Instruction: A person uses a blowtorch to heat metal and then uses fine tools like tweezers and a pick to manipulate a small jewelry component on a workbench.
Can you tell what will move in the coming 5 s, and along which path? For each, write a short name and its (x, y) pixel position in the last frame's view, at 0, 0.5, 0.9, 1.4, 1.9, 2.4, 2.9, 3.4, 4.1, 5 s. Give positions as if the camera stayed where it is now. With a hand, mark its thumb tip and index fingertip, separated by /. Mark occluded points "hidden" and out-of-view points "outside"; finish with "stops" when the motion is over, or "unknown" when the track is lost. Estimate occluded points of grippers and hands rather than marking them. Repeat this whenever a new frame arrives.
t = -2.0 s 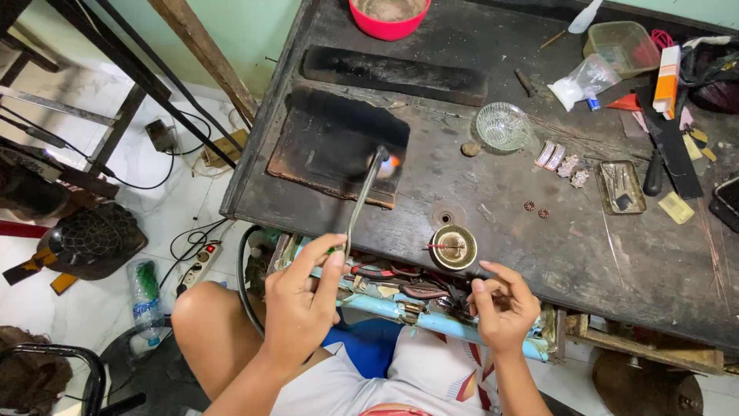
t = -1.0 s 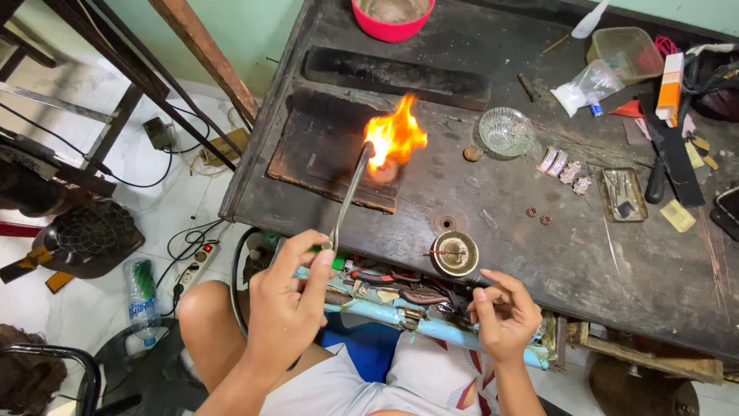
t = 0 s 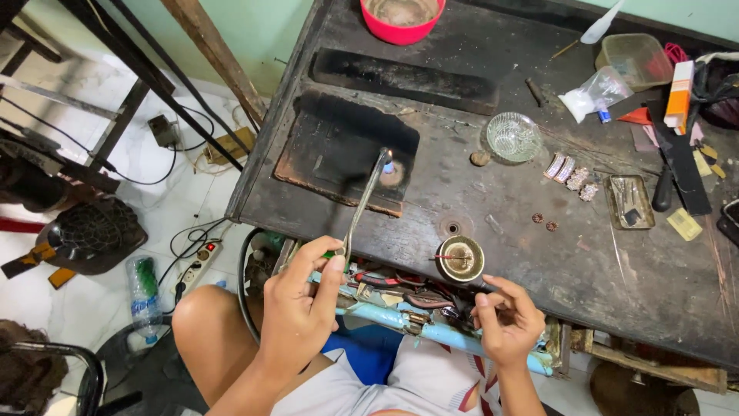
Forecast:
metal blowtorch: (352, 228) (350, 221) (360, 236) (367, 217) (352, 228) (364, 242) (369, 223) (352, 220) (355, 238) (360, 219)
left hand: (338, 266)/(340, 247) (336, 257)/(340, 239) (345, 274)/(350, 260) (354, 250)/(360, 239) (337, 265)/(342, 253) (349, 276)/(355, 259) (354, 256)/(360, 243) (338, 254)/(343, 238) (340, 273)/(344, 258) (344, 254)/(350, 237)

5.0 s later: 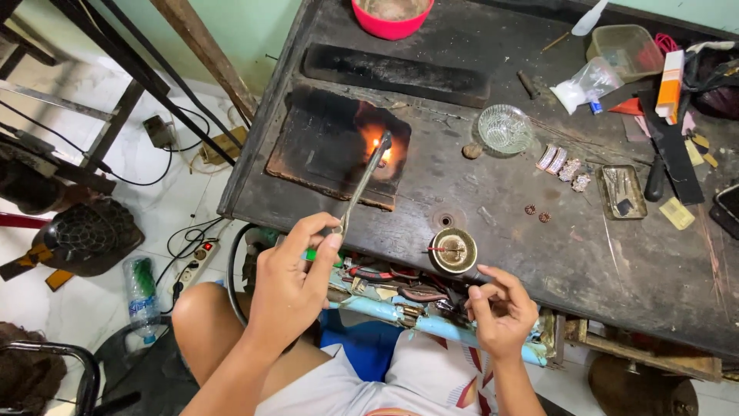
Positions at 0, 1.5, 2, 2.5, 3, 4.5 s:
metal blowtorch: (350, 208) (361, 220) (337, 210) (340, 225) (354, 224) (360, 221)
left hand: (334, 243)/(340, 227) (345, 255)/(351, 243) (322, 245)/(327, 230) (320, 267)/(327, 253) (338, 261)/(344, 246) (342, 254)/(351, 242)

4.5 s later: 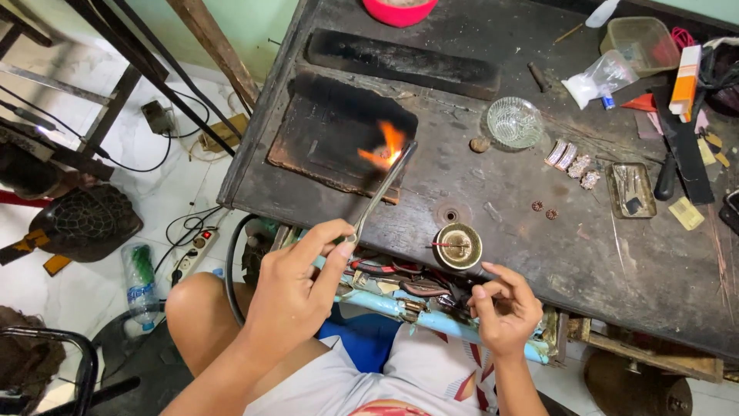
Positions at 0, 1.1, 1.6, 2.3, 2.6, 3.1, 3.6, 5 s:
metal blowtorch: (365, 216) (339, 211) (351, 202) (347, 210) (345, 208) (340, 206) (342, 209) (339, 204)
left hand: (346, 250)/(355, 237) (321, 253)/(324, 237) (335, 236)/(341, 224) (327, 253)/(335, 237) (324, 255)/(327, 236) (323, 247)/(326, 230) (321, 253)/(325, 237) (319, 241)/(325, 225)

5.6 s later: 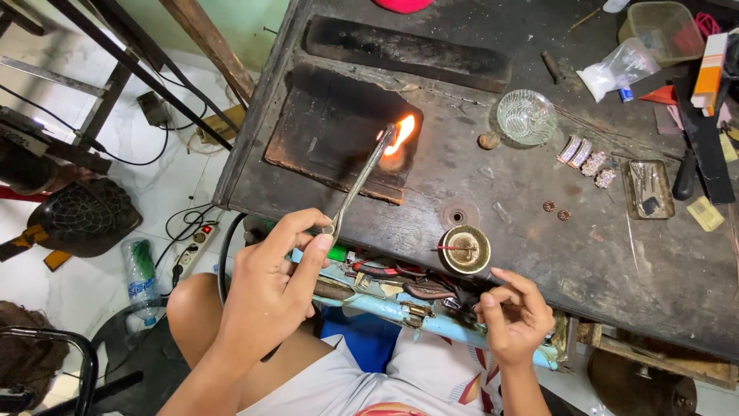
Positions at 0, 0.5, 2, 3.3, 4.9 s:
metal blowtorch: (343, 208) (346, 205) (344, 204) (82, 88) hidden
left hand: (324, 242)/(331, 227) (327, 239)/(335, 224) (323, 237)/(331, 223) (86, 101)/(56, 57) (50, 375)/(21, 398)
right hand: (490, 291)/(494, 273) (488, 291)/(495, 273) (490, 291)/(494, 274) (454, 312)/(451, 311) (413, 335)/(413, 303)

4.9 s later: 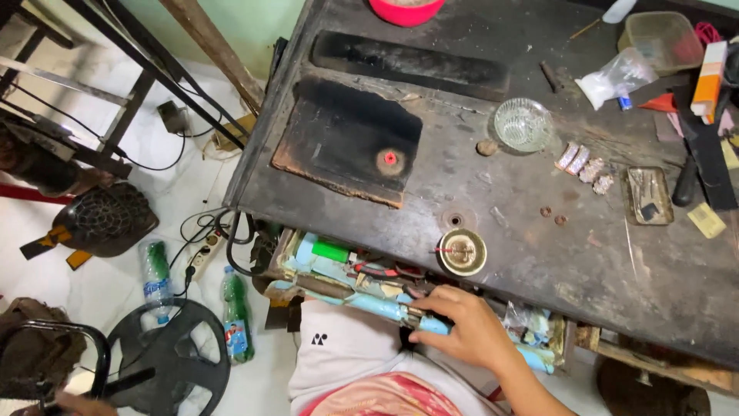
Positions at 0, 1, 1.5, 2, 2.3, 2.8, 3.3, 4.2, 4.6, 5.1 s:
light blue tool drawer: (416, 296) (406, 340) (411, 330) stops
steel tweezers: hidden hidden hidden (371, 169) (365, 175) (361, 184) (369, 178) (309, 145) (338, 111) (294, 157)
small dark round jewelry piece: (390, 158) (390, 158) (390, 158) (390, 158) (390, 158) (390, 158) (393, 165) (329, 123) (362, 91) (315, 139)
left hand: (71, 367)/(45, 387) (379, 302)/(399, 301) (377, 292)/(384, 295) (363, 175)/(372, 164) (360, 184)/(361, 179) (362, 187)/(363, 182) (362, 183)/(368, 179) (307, 151)/(309, 144) (335, 113)/(340, 113) (289, 164)/(294, 158)
right hand: (409, 337)/(411, 306) outside/(402, 383) (450, 334)/(447, 331) (476, 313)/(475, 318) (479, 313)/(477, 317) (482, 313)/(478, 317) (484, 311)/(482, 315) (494, 311)/(489, 314) stops

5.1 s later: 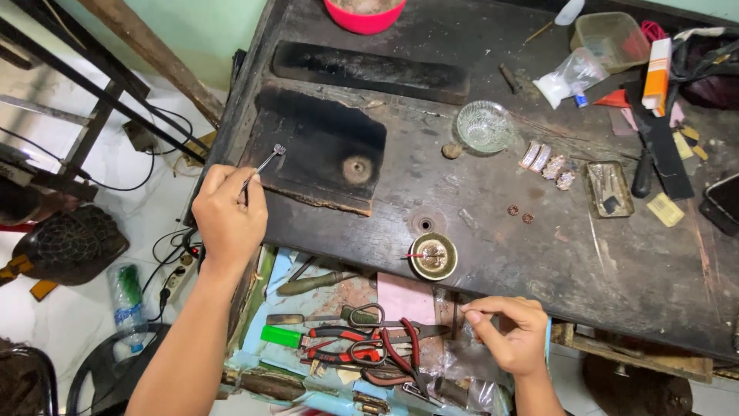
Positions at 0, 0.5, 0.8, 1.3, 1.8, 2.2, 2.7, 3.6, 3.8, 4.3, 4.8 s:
steel tweezers: (257, 170) (252, 169) (246, 181) (323, 225) (319, 219) stops
small round copper jewelry piece: (514, 210) (514, 210) (514, 210) (514, 210) (511, 210) (480, 261) (466, 262) (463, 263) stops
thin red-handled pick: (420, 255) (420, 255) (420, 255) (420, 255) (418, 255) (419, 255) (419, 255) (420, 257) (427, 260) (432, 265) (431, 266)
left hand: (252, 177)/(257, 171) (248, 176)/(250, 168) (241, 187)/(245, 179) (319, 228)/(325, 224) (406, 267)/(407, 245) (405, 258)/(411, 257) (405, 253)/(410, 253) (406, 257)/(410, 258) (408, 257)/(412, 259) (421, 262)/(425, 263) (421, 264)/(426, 263)
right hand: (469, 309)/(466, 313) (465, 306)/(462, 310) (472, 305)/(468, 303) (515, 223)/(531, 199) (505, 213)/(510, 204) (475, 269)/(481, 252) (467, 268)/(471, 254) (461, 272)/(467, 259) stops

